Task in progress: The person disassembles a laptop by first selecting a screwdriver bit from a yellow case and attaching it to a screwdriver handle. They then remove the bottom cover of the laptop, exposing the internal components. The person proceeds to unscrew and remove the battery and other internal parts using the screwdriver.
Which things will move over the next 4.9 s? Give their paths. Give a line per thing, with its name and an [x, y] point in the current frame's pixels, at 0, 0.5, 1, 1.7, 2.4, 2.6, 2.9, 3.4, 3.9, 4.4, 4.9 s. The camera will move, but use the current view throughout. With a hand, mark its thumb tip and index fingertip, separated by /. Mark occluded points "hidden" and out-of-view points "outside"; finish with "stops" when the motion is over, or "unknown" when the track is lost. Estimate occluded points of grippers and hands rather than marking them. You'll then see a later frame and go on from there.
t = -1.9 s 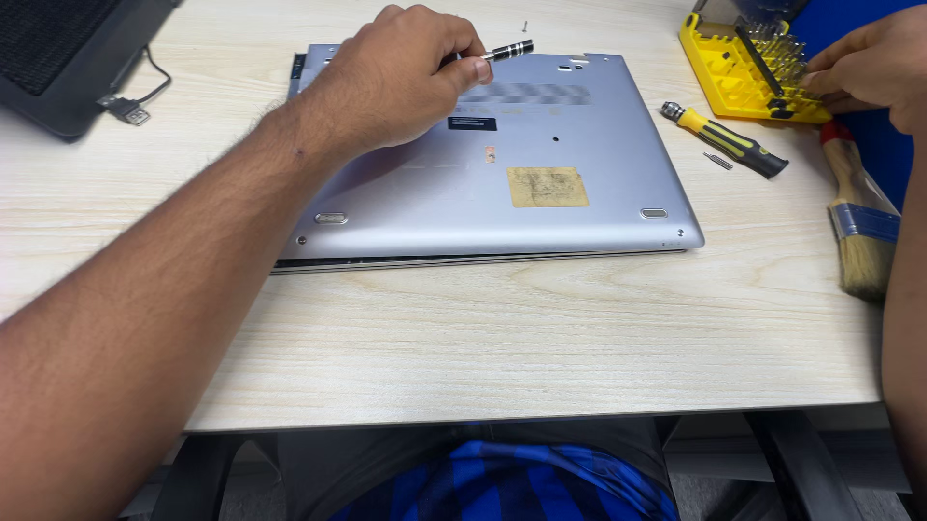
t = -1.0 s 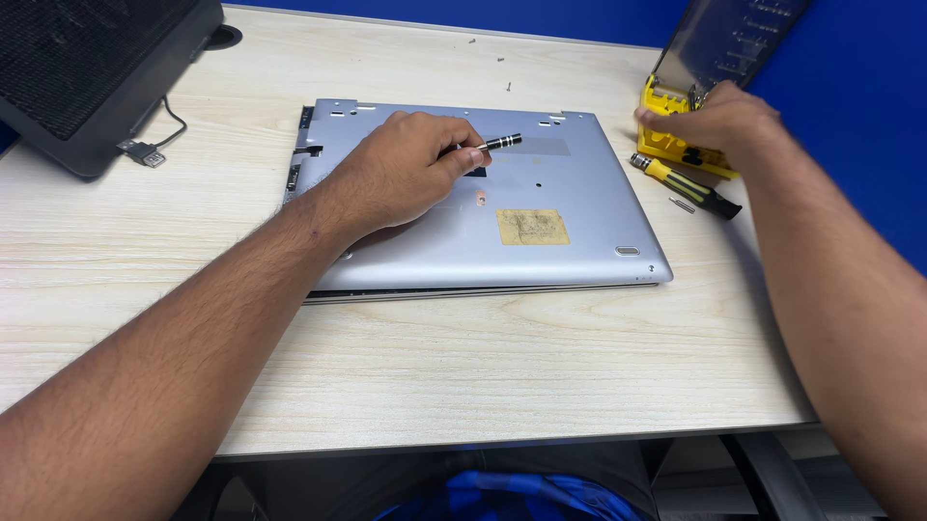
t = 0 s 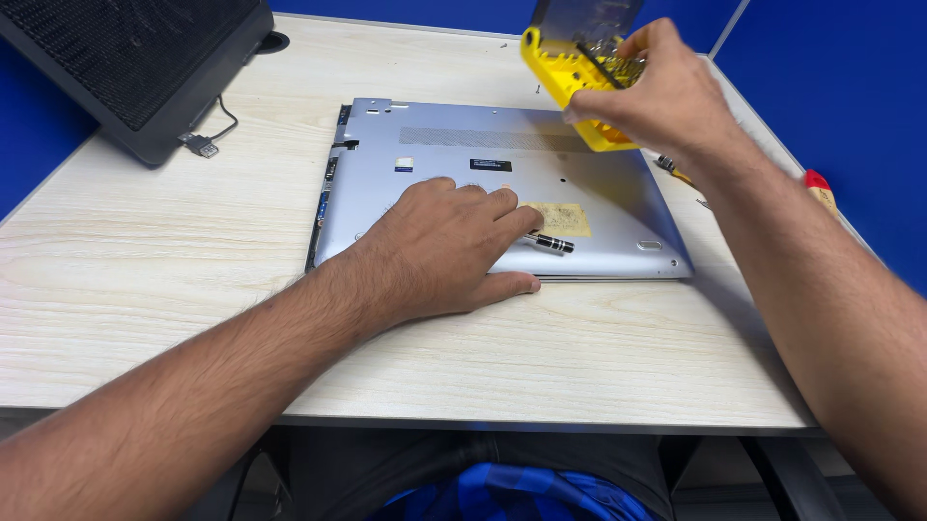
yellow bit case with clear lid: [587, 84] [570, 98] [543, 181] [521, 184] [511, 182] [510, 182] [518, 196] [527, 224] [527, 224] [527, 224] [538, 183]
metal screwdriver extension shaft: [536, 240] [518, 175] [512, 167] [502, 154] [489, 170] [490, 176] [484, 180] [484, 185] [498, 182] [605, 104] [592, 152]
silver laptop: [495, 197] [494, 150] [471, 151] stops
silver laptop bottom cover: [495, 185] [495, 141] [472, 144] stops
left hand: [532, 292]/[522, 227] [518, 219]/[498, 172] [383, 19]/[372, 75] [500, 169]/[496, 150] [486, 184]/[476, 176] [489, 193]/[474, 187] [482, 193]/[474, 190] [486, 201]/[488, 189] [485, 205]/[478, 189] [511, 159]/[503, 122] [516, 194]/[505, 188]
right hand: [580, 116]/[636, 51] [572, 136]/[623, 61] [555, 233]/[592, 129] [505, 218]/[562, 124] [492, 229]/[547, 126] [492, 221]/[542, 117] [494, 216]/[544, 114] [519, 196]/[518, 180] [549, 182]/[543, 170] outside/[637, 34] [643, 69]/[633, 91]

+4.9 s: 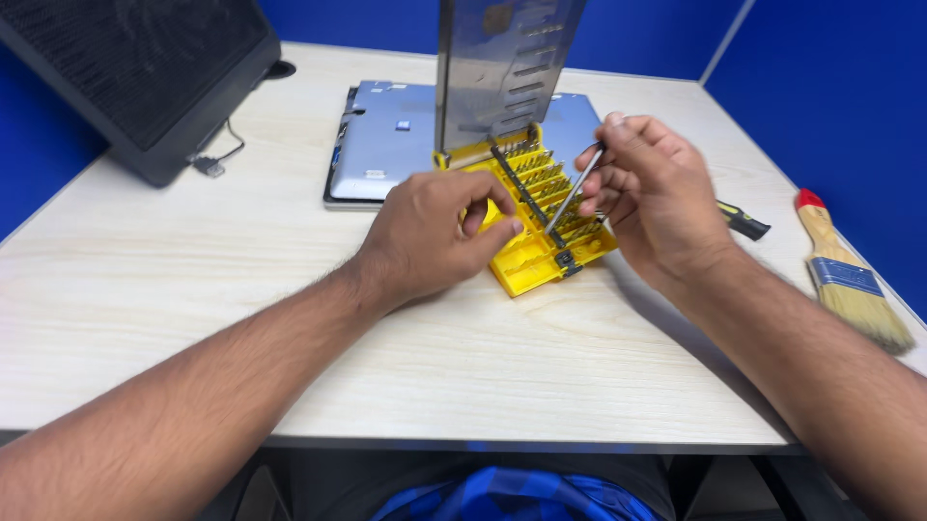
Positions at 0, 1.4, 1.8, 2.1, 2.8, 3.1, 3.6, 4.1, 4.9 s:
yellow bit case with clear lid: [530, 220] [522, 258] [522, 258] [525, 254] [504, 268] [500, 301] stops
metal screwdriver extension shaft: [575, 191] [511, 191] [555, 181] [614, 183] [611, 227] [544, 193] [487, 141] [494, 170] [467, 180]
left hand: [510, 230]/[500, 224] [491, 199]/[489, 197] [507, 225]/[499, 213] [495, 243]/[477, 234] [479, 226]/[464, 220] [513, 234]/[520, 181] [438, 132]/[439, 127] [444, 155]/[445, 154] [428, 158]/[436, 147]
right hand: [612, 122]/[606, 140] [563, 196]/[565, 190] [605, 143]/[603, 155] [582, 193]/[587, 202] [591, 184]/[559, 204] [564, 217]/[552, 173] [547, 191]/[544, 187] [522, 225]/[521, 213] [589, 170]/[591, 164]

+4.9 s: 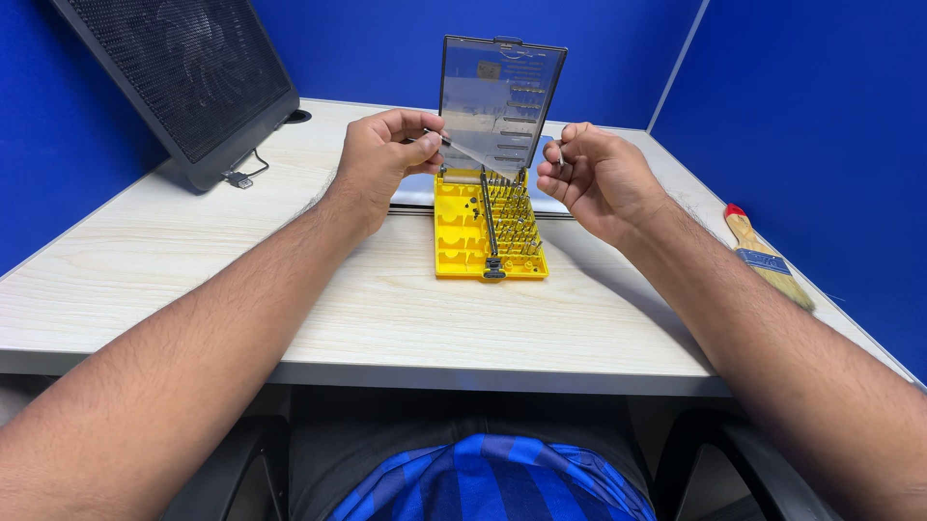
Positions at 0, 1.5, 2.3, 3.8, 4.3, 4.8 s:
metal screwdriver extension shaft: [466, 155] [452, 206] [463, 178] [486, 157] [492, 169] [623, 55]
yellow and black screwdriver handle: [667, 216] [667, 216] [651, 220] [572, 176] [557, 187] [603, 179]
small screwdriver bit: [561, 153] [498, 168] [463, 128] hidden hidden hidden
left hand: [435, 135]/[442, 128] [494, 181]/[495, 174] [460, 146]/[471, 127] [445, 135]/[436, 130] [452, 148]/[445, 142] outside/[470, 16]
right hand: [564, 144]/[565, 138] [509, 167]/[508, 164] [641, 226]/[652, 210] [532, 173]/[529, 174] [521, 195]/[518, 185] [590, 105]/[584, 116]

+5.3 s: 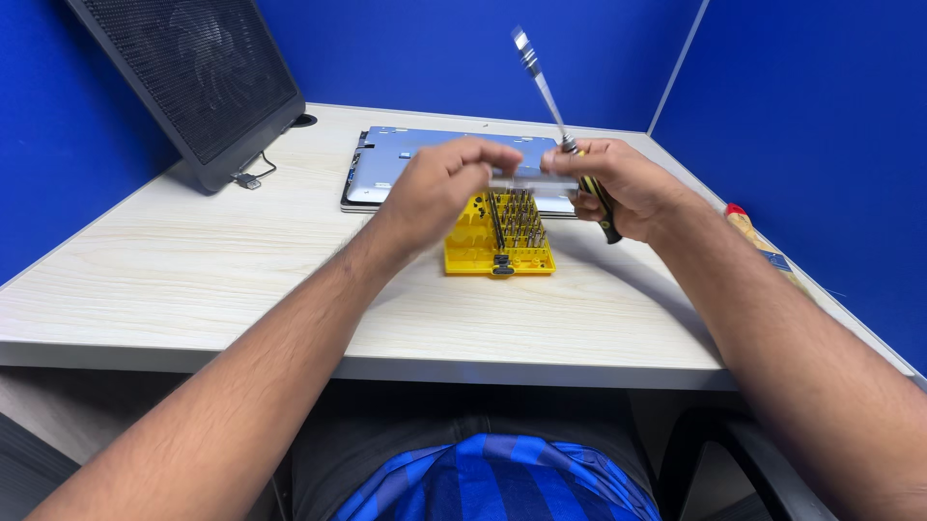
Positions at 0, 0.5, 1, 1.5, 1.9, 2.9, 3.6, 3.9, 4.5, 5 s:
yellow bit case with clear lid: [498, 232] [491, 224] [497, 207] [626, 152] [620, 168] [604, 166] stops
metal screwdriver extension shaft: [542, 84] [514, 174] [523, 139] [667, 115] [655, 131] [542, 139] [584, 163] [573, 183] [595, 122] hidden
yellow and black screwdriver handle: [595, 194] [597, 229] [588, 223] [689, 180] [687, 185] [592, 165] [651, 212] [641, 226] [655, 190] [657, 81]
silver laptop: [463, 174] [463, 174] [463, 174] [463, 174] [475, 179] [475, 175] [477, 232] [477, 244] stops
silver laptop bottom cover: [463, 165] [463, 165] [463, 165] [463, 165] [475, 171] [475, 163] [476, 222] [476, 233] [466, 172] [477, 33]
small screwdriver bit: [517, 33] [472, 150] [493, 99] [657, 81] [640, 107] [510, 121] [540, 130] [529, 156] [560, 82] hidden
left hand: [485, 171]/[515, 163] [473, 259]/[485, 227] [489, 244]/[494, 214] [474, 231]/[477, 199] [448, 223]/[450, 191] [388, 162]/[370, 162] [395, 224]/[353, 238] [389, 229]/[339, 224] [365, 163]/[328, 127] [312, 33]/[279, 16]
right hand: [543, 162]/[555, 176] [527, 223]/[552, 232] [539, 187]/[550, 213] [655, 136]/[663, 158] [650, 154]/[665, 171] [564, 181]/[604, 192] [597, 237]/[629, 255] [595, 256]/[646, 267] [608, 197]/[640, 224] [629, 15]/[621, 39]

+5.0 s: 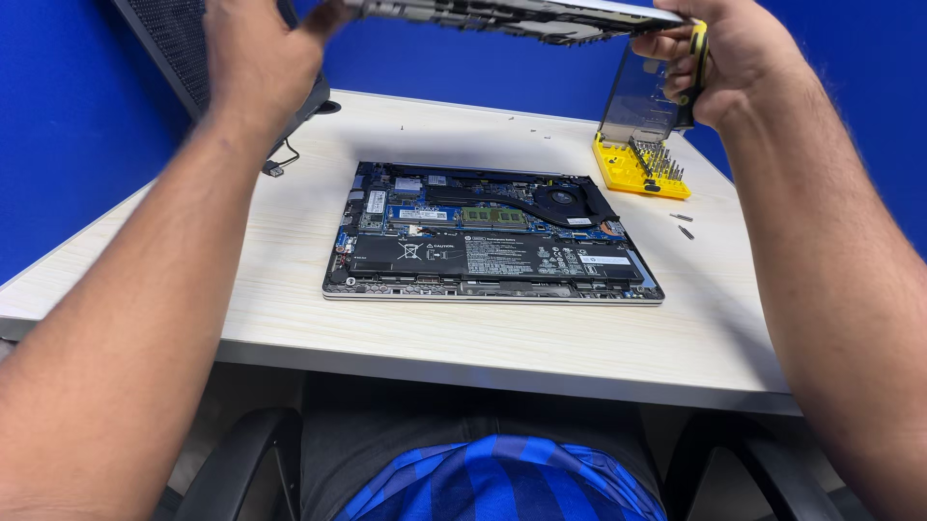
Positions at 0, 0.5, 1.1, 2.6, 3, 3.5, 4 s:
metal screwdriver extension shaft: hidden hidden [563, 25] [528, 101] [569, 106] [687, 144] [668, 169]
yellow and black screwdriver handle: [695, 69] [602, 60] [575, 116] [592, 149] [645, 44] [677, 62] [629, 83]
silver laptop bottom cover: [507, 17] [403, 55] [317, 68] [273, 109] [286, 107] stops
small screwdriver bit: hidden hidden hidden [500, 82] [540, 131] [693, 192] [687, 208]
left hand: [341, 16]/outside [256, 41]/[257, 33] [236, 21]/[214, 16] [213, 107]/[156, 67] [397, 131]/[399, 122] [434, 153]/[430, 155] [444, 153]/[440, 155]
right hand: outside/[660, 25] outside/[573, 33] [539, 59]/[541, 85] [563, 140]/[549, 121] [612, 88]/[607, 68] [691, 59]/[665, 90] [642, 93]/[632, 119]

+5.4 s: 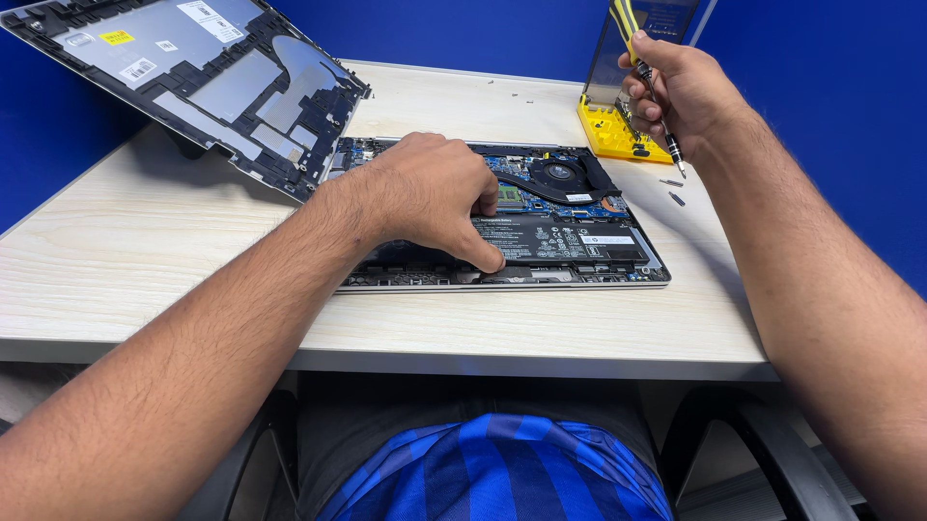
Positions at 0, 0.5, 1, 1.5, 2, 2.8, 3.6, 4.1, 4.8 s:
metal screwdriver extension shaft: [663, 123] [636, 118] [521, 138] [490, 157] [485, 161] [495, 145] stops
yellow and black screwdriver handle: [626, 23] [619, 23] [571, 34] [558, 36] [555, 33] [560, 31] stops
silver laptop bottom cover: [210, 84] [210, 84] [210, 84] [210, 84] [210, 84] [235, 85] [237, 66] [229, 62] [248, 69]
small screwdriver bit: [684, 172] [647, 177] [499, 191] [460, 213] [456, 215] [467, 194] stops
left hand: [484, 264]/[461, 223] [497, 211]/[484, 178] [469, 175]/[473, 166] [451, 179]/[456, 168] [433, 162]/[433, 151] [164, 67]/[151, 72] [170, 23]/[109, 2] [138, 8]/outside [165, 31]/[101, 13]
right hand: [641, 35]/[627, 66] [631, 14]/[608, 52] [559, 51]/[544, 72] [531, 70]/[520, 87] [524, 70]/[516, 88] [532, 63]/[524, 76] stops

